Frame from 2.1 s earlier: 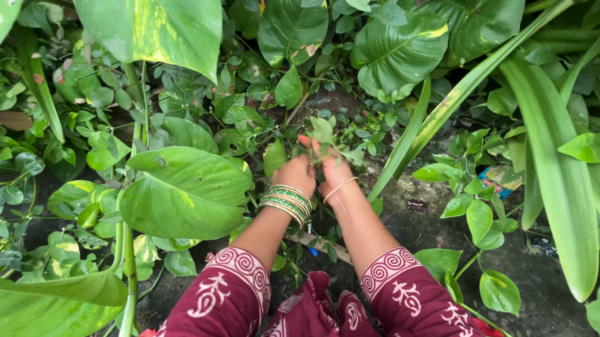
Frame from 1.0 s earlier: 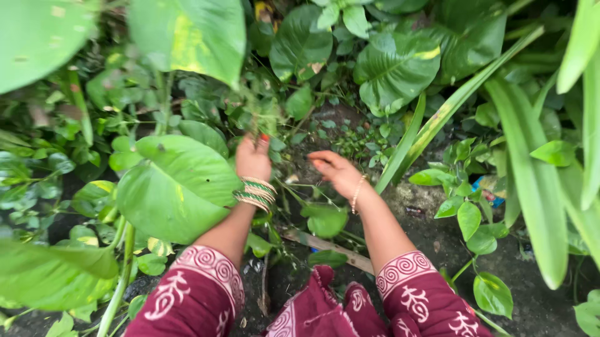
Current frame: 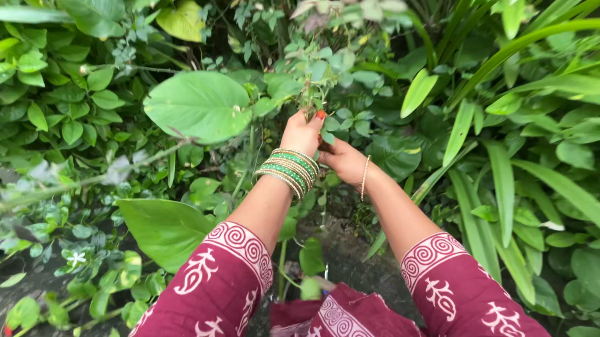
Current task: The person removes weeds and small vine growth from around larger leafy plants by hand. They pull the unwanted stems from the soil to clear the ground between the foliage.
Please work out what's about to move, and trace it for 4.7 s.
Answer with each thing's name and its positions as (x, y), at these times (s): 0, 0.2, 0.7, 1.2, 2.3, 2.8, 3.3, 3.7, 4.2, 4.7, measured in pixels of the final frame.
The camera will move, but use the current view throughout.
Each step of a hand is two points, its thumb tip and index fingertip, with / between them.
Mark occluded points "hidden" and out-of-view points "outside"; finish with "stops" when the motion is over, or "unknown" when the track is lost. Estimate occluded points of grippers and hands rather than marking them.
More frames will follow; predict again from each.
bunch of leafy weeds with long stems: (312, 89) (317, 52) (151, 1) outside outside outside outside outside outside outside
left hand: (320, 117)/(324, 117) (329, 76)/(333, 78) (178, 0)/(181, 4) outside outside outside outside outside outside outside
right hand: (316, 157)/(307, 144) (324, 126)/(317, 112) (249, 128)/(261, 81) (77, 122)/(68, 118) outside outside outside outside outside outside

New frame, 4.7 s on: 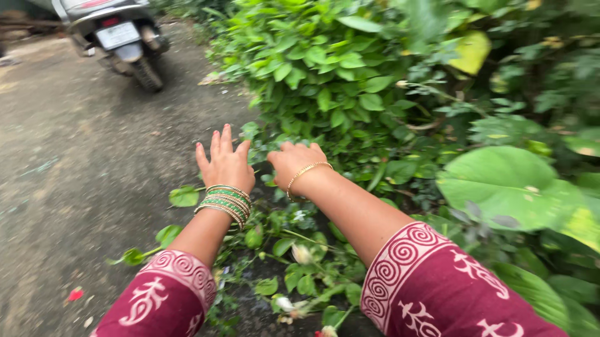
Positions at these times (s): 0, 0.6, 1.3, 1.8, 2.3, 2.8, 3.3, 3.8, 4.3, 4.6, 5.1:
long rose stem with white buds: (347, 257) (347, 257) (347, 257) (384, 181) (373, 69) (316, 108) (341, 154) (341, 154) (341, 154) (341, 154) hidden
left hand: (245, 169)/(246, 145) (516, 183)/(514, 150) (593, 201)/(593, 179) (492, 130)/(493, 116) (342, 129)/(346, 120) (486, 217)/(475, 210) (568, 215)/(557, 192) outside outside outside outside
right hand: (278, 179)/(274, 164) (518, 196)/(525, 170) (559, 237)/(571, 212) (490, 198)/(495, 191) (481, 136)/(484, 130) (453, 156)/(439, 148) (541, 183)/(527, 172) outside outside outside outside

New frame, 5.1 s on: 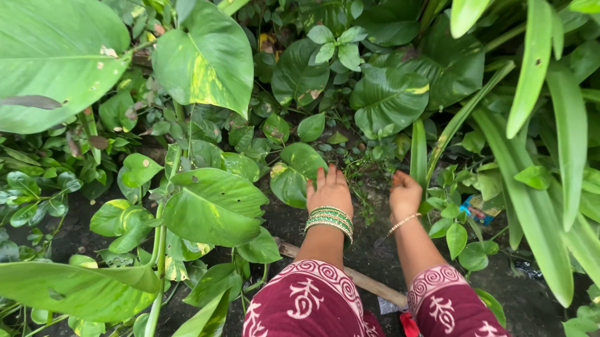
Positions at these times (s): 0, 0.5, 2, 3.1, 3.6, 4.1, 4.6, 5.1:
bunch of small thin weeds: (366, 164) (366, 164) (367, 153) (357, 163) (332, 155) (344, 143) (332, 144) (335, 146)
left hand: (339, 190)/(337, 170) (332, 187)/(326, 172) (334, 194)/(330, 168) (342, 175)/(335, 179) (311, 170)/(316, 171) (326, 168)/(334, 173) (318, 168)/(325, 174) (321, 170)/(324, 171)
right hand: (395, 183)/(396, 174) (365, 170)/(362, 171) (367, 162)/(364, 163) (328, 211)/(330, 202) (323, 209)/(321, 192) (422, 177)/(432, 160) (392, 149)/(386, 139) (398, 145)/(394, 147)

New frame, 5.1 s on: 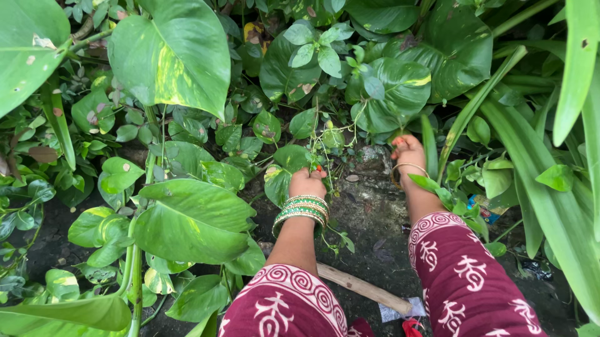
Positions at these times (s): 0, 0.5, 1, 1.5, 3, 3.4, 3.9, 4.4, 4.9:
bunch of small thin weeds: (323, 148) (317, 149) (341, 158) (353, 169) (309, 157) (294, 161) (290, 162) (288, 161) (293, 102)
blue and yellow wrapper: (483, 209) (483, 209) (483, 209) hidden (378, 172) (346, 194) (338, 189) (335, 167) (330, 130)
left hand: (315, 169)/(319, 171) (316, 169)/(320, 173) (322, 176)/(321, 170) (333, 177)/(334, 173) (311, 166)/(307, 165) (300, 172)/(299, 171) (297, 175)/(297, 172) (295, 173)/(294, 169) (305, 122)/(300, 123)
right hand: (397, 140)/(392, 141) (327, 165)/(323, 162) (371, 164)/(362, 145) (419, 166)/(417, 158) (335, 183)/(334, 184) (373, 160)/(374, 156) (339, 200)/(353, 185) (337, 185)/(336, 182) (350, 117)/(357, 96)

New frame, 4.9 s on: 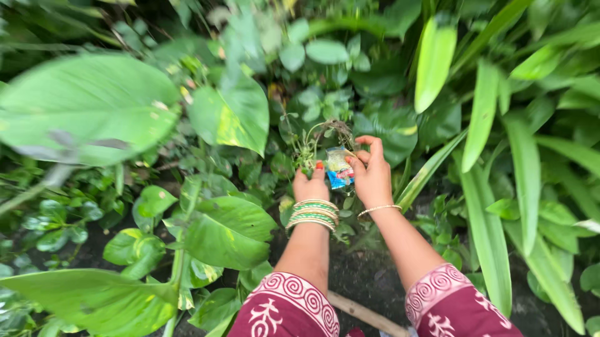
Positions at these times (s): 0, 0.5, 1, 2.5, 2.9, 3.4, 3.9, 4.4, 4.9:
bunch of small thin weeds: (311, 148) outside hidden outside stops
blue and yellow wrapper: (338, 168) (73, 209) hidden outside stops
left hand: (319, 162)/(315, 163) (126, 45)/(138, 50) unknown
right hand: (353, 160)/(358, 145) (152, 76)/(148, 57) unknown

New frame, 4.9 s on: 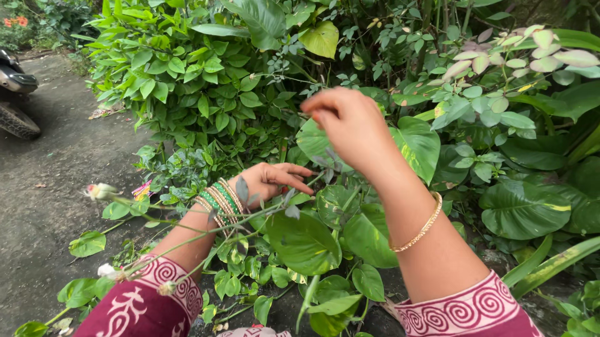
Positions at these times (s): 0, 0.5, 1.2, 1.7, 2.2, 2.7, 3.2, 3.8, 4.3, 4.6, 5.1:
long rose stem with white buds: (239, 222) (223, 195) (192, 119) (230, 114) (269, 82) (304, 64) (281, 77) stops
large oval pothos leaf: (323, 140) (323, 140) (323, 140) (349, 118) (380, 104) (417, 87) (375, 114) (362, 127) (341, 124) (324, 151) (329, 143)
left hand: (273, 199)/(308, 193) (270, 184)/(302, 172) (222, 174)/(221, 165) (232, 171)/(230, 162) (236, 172)/(235, 164) (240, 174)/(240, 167) (253, 181)/(253, 174) (244, 157)/(249, 150) (246, 123)/(266, 125) (284, 124)/(298, 121) (300, 140)/(301, 136)
right hand: (318, 116)/(309, 107) (315, 174)/(309, 171) (276, 133)/(275, 134) (298, 133)/(299, 136) (323, 104)/(324, 110) (357, 85)/(360, 89) (322, 114)/(325, 115) (300, 140)/(302, 133) (268, 132)/(256, 119) (304, 120)/(296, 119) (362, 180)/(354, 177)

